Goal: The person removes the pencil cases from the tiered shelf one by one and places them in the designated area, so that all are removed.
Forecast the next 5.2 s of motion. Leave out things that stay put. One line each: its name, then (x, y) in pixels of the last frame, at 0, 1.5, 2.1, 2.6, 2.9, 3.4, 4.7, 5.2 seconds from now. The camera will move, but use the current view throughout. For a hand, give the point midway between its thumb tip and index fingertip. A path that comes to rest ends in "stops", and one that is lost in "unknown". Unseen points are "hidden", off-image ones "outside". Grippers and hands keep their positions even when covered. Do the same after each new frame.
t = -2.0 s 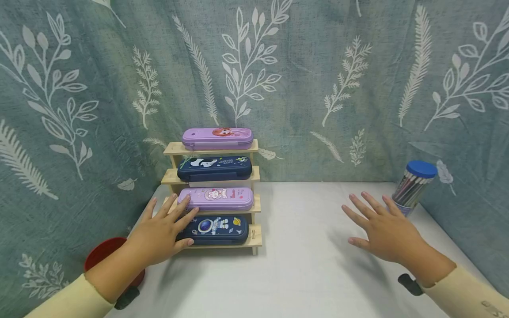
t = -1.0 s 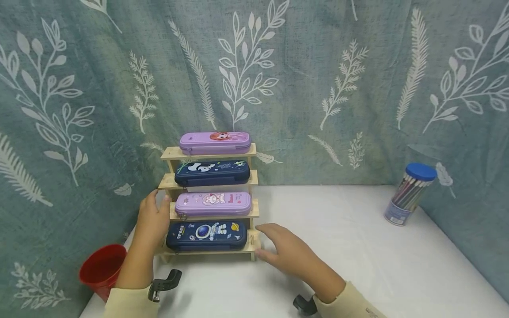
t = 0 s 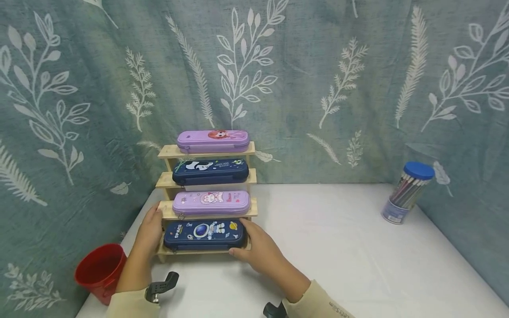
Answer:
navy astronaut pencil case: (204, 233) (238, 244) (287, 238) (312, 220) (315, 211) (317, 203) hidden (315, 204)
right hand: (241, 230) (272, 231) (319, 228) (341, 215) (343, 206) (344, 202) unknown

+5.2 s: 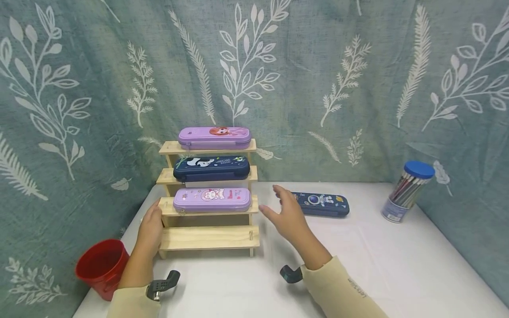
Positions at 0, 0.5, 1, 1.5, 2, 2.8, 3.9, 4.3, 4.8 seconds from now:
lilac bunny pencil case: (212, 198) (212, 198) (212, 198) (212, 198) (212, 199) (228, 207) (287, 203) (307, 205) (319, 216)
right hand: (273, 193) (244, 193) (237, 193) (239, 195) (240, 197) (258, 204) (314, 203) (331, 205) (342, 214)

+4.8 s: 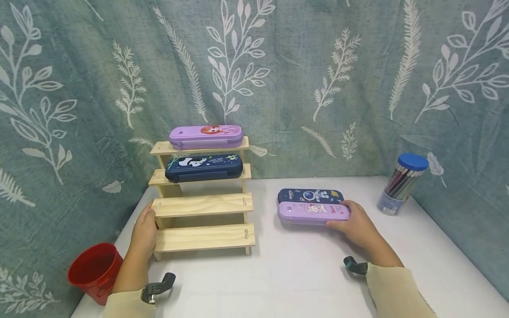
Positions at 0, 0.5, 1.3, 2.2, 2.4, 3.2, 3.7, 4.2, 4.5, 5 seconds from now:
navy panda pencil case: (204, 166) (204, 166) (204, 166) (204, 166) (204, 166) (204, 167) (205, 166) (205, 169) (210, 173) (224, 181)
right hand: (337, 210) (338, 213) (336, 212) (258, 181) (243, 172) (231, 162) (233, 163) (235, 164) (240, 169) (254, 178)

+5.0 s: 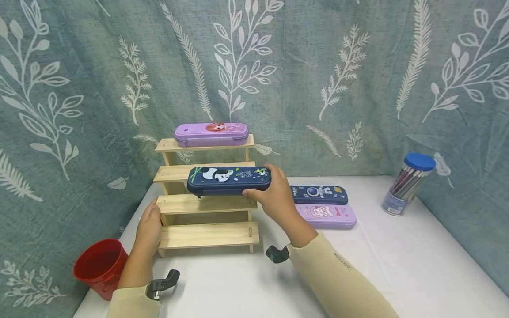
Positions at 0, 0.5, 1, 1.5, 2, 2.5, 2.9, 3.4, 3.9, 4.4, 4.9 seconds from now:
navy panda pencil case: (229, 179) (253, 191) (281, 200) (307, 201) (319, 219) (325, 232) (327, 234) (326, 235) (325, 235) (299, 237) (299, 237)
right hand: (260, 177) (282, 189) (307, 197) (332, 201) (344, 215) (350, 226) (351, 230) (352, 229) (352, 227) (309, 191) (255, 147)

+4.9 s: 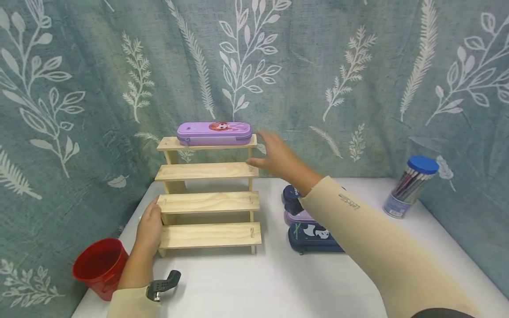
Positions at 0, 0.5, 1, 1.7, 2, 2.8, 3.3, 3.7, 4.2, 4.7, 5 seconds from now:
purple pencil case with red-haired girl: (215, 133) (214, 133) (214, 133) (223, 140) (231, 151) (269, 197) (288, 217) (304, 227) (317, 242) (332, 257) (336, 261)
right hand: (258, 147) (241, 130) (241, 131) (251, 142) (260, 151) (297, 195) (315, 212) (331, 221) (342, 236) (356, 247) (361, 252)

